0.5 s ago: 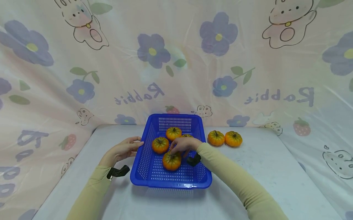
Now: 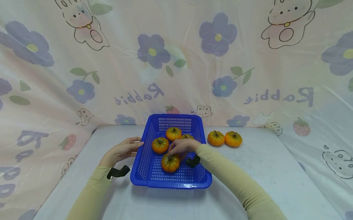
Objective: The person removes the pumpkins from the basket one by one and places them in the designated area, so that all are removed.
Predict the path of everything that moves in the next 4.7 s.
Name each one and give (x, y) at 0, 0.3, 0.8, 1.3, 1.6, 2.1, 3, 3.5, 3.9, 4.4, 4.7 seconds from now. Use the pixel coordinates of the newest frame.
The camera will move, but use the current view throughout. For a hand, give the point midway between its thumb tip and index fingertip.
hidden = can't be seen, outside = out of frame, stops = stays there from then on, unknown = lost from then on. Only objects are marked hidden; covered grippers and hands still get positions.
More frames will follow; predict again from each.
small orange pumpkin: (170, 163) (170, 162) (173, 150) (188, 141) (198, 135) (221, 130) (248, 136) (253, 139) (252, 141) (254, 141) (255, 141)
right hand: (170, 157) (169, 155) (174, 143) (191, 133) (201, 128) (227, 125) (257, 132) (263, 136) (261, 139) (265, 140) (267, 142)

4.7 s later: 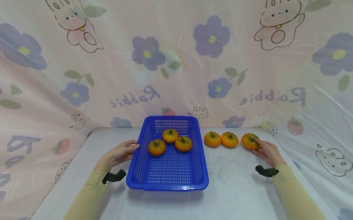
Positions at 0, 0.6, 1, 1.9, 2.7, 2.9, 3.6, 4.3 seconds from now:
right hand: (262, 142) (260, 142) (260, 143) (267, 142) (256, 126) (248, 123) (212, 120) (187, 123)

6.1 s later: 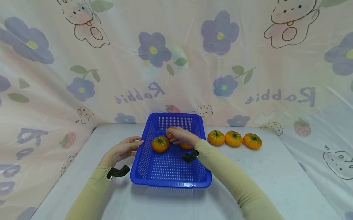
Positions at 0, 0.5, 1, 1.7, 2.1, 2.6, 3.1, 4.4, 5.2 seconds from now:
small orange pumpkin: (161, 144) (160, 145) (160, 146) (159, 146) (159, 148) (159, 149) (159, 145) (174, 125) (204, 131)
right hand: (167, 135) (165, 137) (164, 138) (165, 139) (163, 144) (162, 146) (162, 140) (181, 120) (212, 127)

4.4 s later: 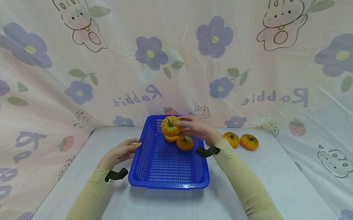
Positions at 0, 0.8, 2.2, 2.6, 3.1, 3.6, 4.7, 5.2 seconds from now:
small orange pumpkin: (172, 126) (201, 132) (219, 153) (218, 155) stops
right hand: (178, 122) (209, 128) (227, 151) (227, 152) (227, 153) (229, 155) (239, 137) (221, 129)

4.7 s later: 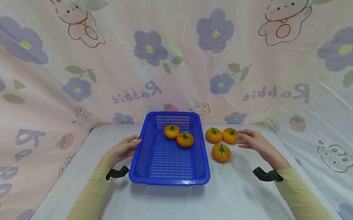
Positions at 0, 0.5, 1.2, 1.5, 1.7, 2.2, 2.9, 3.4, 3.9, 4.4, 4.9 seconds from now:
small orange pumpkin: (185, 139) (185, 139) (185, 139) (185, 139) (185, 139) (185, 139) (183, 140) (179, 145) (178, 146) stops
right hand: (239, 134) (221, 126) (196, 124) (188, 123) (185, 124) (182, 125) (180, 128) (180, 135) (180, 139) (180, 142) (178, 142)

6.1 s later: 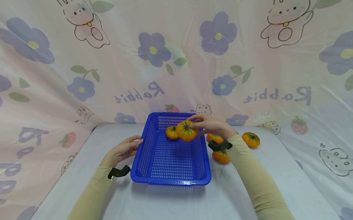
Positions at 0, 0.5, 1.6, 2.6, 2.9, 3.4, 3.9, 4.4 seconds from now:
small orange pumpkin: (187, 131) (201, 131) (235, 141) (244, 152) (242, 153) stops
right hand: (190, 125) (204, 124) (242, 137) (251, 148) (249, 150) (248, 151) (248, 151) (250, 149)

